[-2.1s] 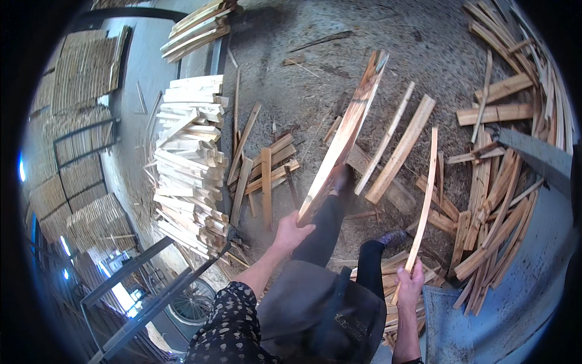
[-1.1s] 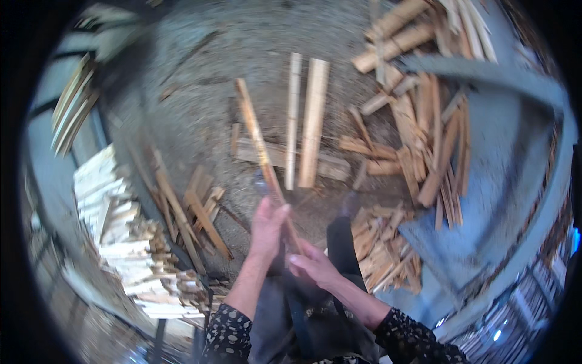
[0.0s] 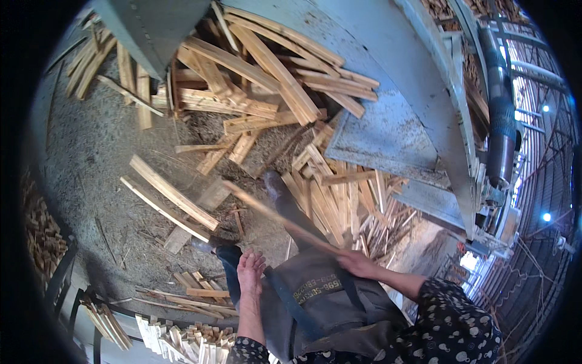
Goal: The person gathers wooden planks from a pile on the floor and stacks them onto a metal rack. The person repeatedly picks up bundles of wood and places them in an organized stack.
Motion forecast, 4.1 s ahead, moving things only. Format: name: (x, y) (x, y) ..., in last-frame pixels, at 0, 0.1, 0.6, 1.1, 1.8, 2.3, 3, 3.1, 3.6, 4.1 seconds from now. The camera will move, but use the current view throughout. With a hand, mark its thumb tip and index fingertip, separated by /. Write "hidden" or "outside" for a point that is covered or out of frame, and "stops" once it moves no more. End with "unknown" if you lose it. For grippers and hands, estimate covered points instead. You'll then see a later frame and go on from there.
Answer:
thin wooden strip: (282, 220) (317, 231) hidden hidden hidden hidden hidden hidden hidden hidden
pair of long pale planks: (277, 73) (277, 73) (277, 73) (279, 98) (167, 210) (176, 210) stops
bundle of wide uneven planks: (232, 64) (232, 64) (232, 64) (232, 64) (232, 64) (232, 66) (199, 189) (173, 209) (156, 209) (150, 206)
long knotty plank: hidden hidden hidden hidden hidden hidden (211, 106) (211, 106) (204, 107) (205, 181)
left hand: (251, 254)/(252, 250) (249, 258)/(249, 254) (257, 209)/(257, 207) (286, 134)/(276, 134) (191, 227)/(189, 228) (192, 202)/(184, 196) (221, 218)/(195, 208) (198, 232)/(171, 232) (178, 214)/(153, 219) (243, 206)/(241, 202)
right hand: (339, 259)/(336, 255) (369, 271)/(367, 270) (315, 168)/(315, 157) (303, 138)/(303, 141) (222, 85)/(232, 73) (212, 75)/(219, 77) (243, 244)/(231, 217) (238, 212)/(233, 181) (243, 121)/(252, 112) (275, 132)/(277, 110)

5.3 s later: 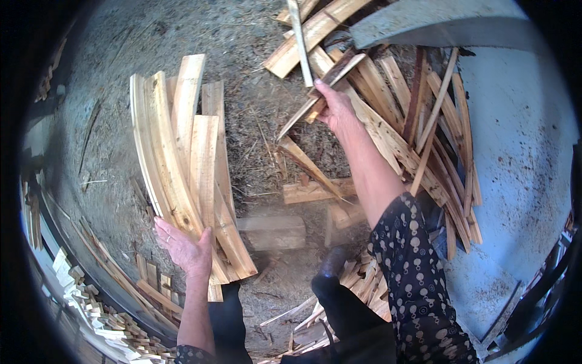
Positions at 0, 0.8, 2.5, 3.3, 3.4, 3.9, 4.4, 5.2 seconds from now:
bunch of bark-covered strips: (325, 89) (387, 270) hidden hidden hidden hidden hidden hidden
pair of pale knotty planks: (387, 136) (387, 136) (387, 136) (343, 219) (310, 230) (154, 218) (169, 229) hidden
narrow tan plank: hidden hidden (375, 196) (375, 196) (375, 196) (375, 196) (385, 215) (245, 291)
orange-tinted plank: (318, 190) (318, 190) (318, 190) (318, 190) (318, 190) (318, 190) (343, 180) (224, 270)
left hand: (204, 230)/(155, 219) (187, 208)/(142, 199) (356, 213)/(342, 201) (332, 308)/(329, 295) (306, 331)/(303, 317) (191, 279)/(182, 263) (290, 195)/(301, 172) outside/(210, 360)
right hand: (314, 83)/(318, 93) (384, 332)/(391, 318) (404, 257)/(420, 235) (349, 285)/(335, 260) (327, 311)/(311, 277) (303, 265)/(303, 256) (371, 227)/(374, 216) (251, 361)/(263, 331)

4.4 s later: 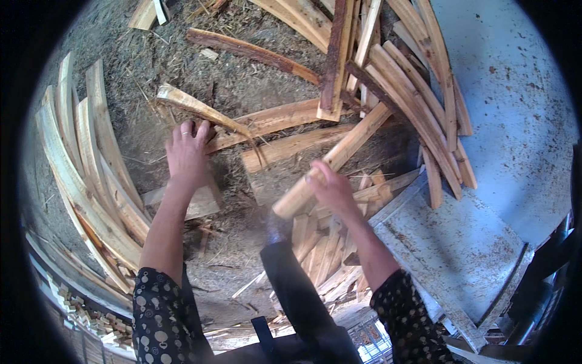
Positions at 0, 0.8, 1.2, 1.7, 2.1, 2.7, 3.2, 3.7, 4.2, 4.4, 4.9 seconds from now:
narrow tan plank: (335, 159) (164, 276) (88, 202) hidden hidden hidden hidden hidden hidden hidden hidden
orange-tinted plank: (266, 122) (123, 279) (73, 215) hidden hidden hidden hidden hidden hidden hidden hidden
thick bundle of narrow planks: (420, 114) (420, 114) (420, 114) (419, 123) (418, 132) (377, 148) (346, 303) (171, 307) (138, 175) (146, 172) (128, 163)
dark bark-covered slat: (391, 100) (391, 100) (391, 100) (391, 100) (391, 100) (367, 178) (302, 315) (63, 292) (47, 229) (36, 226) (207, 229)
left hand: (200, 153)/(205, 123) outside/(152, 351) (134, 278)/(119, 265) (257, 241)/(258, 222) (356, 227)/(352, 214) (379, 214)/(350, 176) outside/(321, 332) (181, 339)/(175, 315) (100, 265)/(96, 255) (99, 272)/(95, 257) (221, 307)/(199, 269)
right hand: (311, 178)/(317, 162) (174, 355)/(165, 327) (240, 257)/(232, 235) (449, 149)/(447, 150) (443, 147)/(427, 153) (390, 161)/(364, 164) (355, 355)/(352, 326) outside/(231, 339) (168, 225)/(167, 193) (163, 221)/(167, 197) (245, 271)/(250, 238)

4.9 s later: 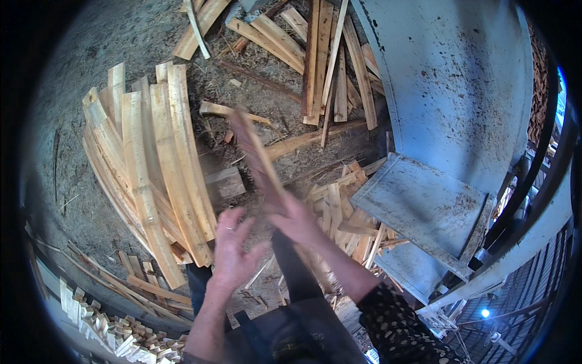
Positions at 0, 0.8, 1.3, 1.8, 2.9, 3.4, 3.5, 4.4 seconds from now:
thin pale stick: (335, 55) (333, 56) (330, 136) hidden hidden hidden hidden hidden
narrow brown strip: (328, 114) (326, 107) (343, 98) hidden hidden hidden hidden hidden
bundle of tan planks: (359, 73) (359, 73) (359, 73) (359, 73) (343, 59) (331, 51) (323, 49) (310, 77)
left hand: (259, 244)/(245, 214) (168, 179)/(143, 146) (173, 178)/(146, 145) (176, 176)/(149, 144) (170, 180)/(143, 148) (267, 118)/(245, 93) (295, 93)/(272, 83) (318, 107)/(296, 94)
right hand: (272, 220)/(273, 199) (323, 75)/(345, 71) (335, 139)/(334, 131) (335, 217)/(346, 199) (353, 109)/(369, 95) (354, 72)/(356, 72) (350, 75)/(351, 77) (313, 100)/(311, 91)

